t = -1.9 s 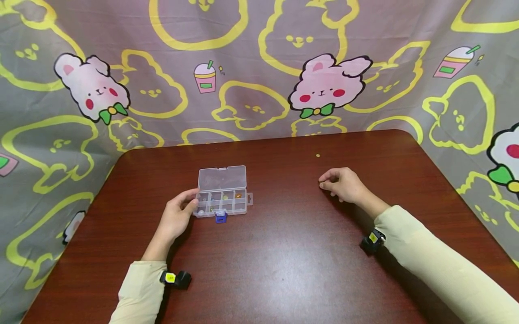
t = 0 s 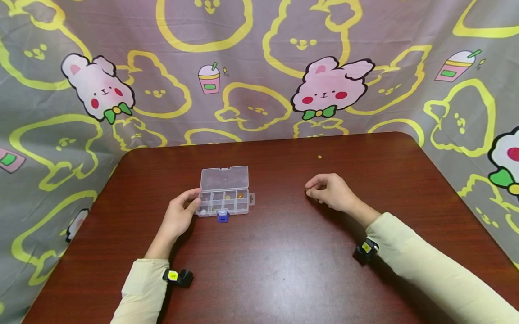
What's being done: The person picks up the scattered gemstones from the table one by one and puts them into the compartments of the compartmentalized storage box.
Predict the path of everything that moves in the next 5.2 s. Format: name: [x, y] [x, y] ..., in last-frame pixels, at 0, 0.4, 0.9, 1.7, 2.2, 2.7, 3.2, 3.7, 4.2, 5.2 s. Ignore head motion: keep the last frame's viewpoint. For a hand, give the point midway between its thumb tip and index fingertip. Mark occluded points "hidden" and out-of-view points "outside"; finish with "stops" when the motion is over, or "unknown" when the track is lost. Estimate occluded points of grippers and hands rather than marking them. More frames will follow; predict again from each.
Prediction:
small dark gemstone: [306, 190] [294, 194] [279, 197] [252, 199] [240, 200] [230, 203] hidden hidden hidden hidden
right hand: [308, 192] [296, 195] [280, 199] [254, 202] [240, 202] [230, 204] [224, 207] [225, 206] [231, 204] [287, 194]

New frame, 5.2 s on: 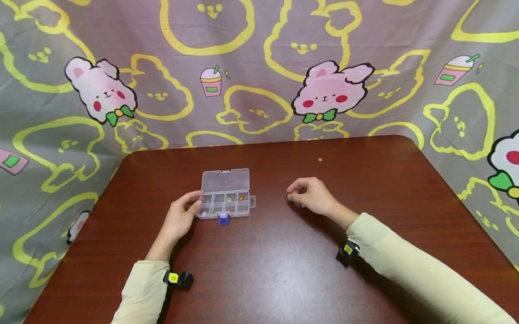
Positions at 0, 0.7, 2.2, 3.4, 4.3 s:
right hand: [288, 196] [318, 182] [320, 158] stops

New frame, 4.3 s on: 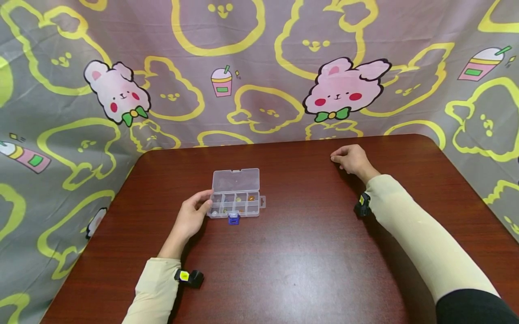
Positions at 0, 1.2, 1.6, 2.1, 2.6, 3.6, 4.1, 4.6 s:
small yellow gemstone: [331, 158] [335, 167] [331, 175] [324, 186] [311, 194] [280, 208] [260, 207] [247, 204]
right hand: [333, 158] [337, 165] [333, 172] [325, 184] [313, 193] [281, 207] [262, 207] [249, 205]

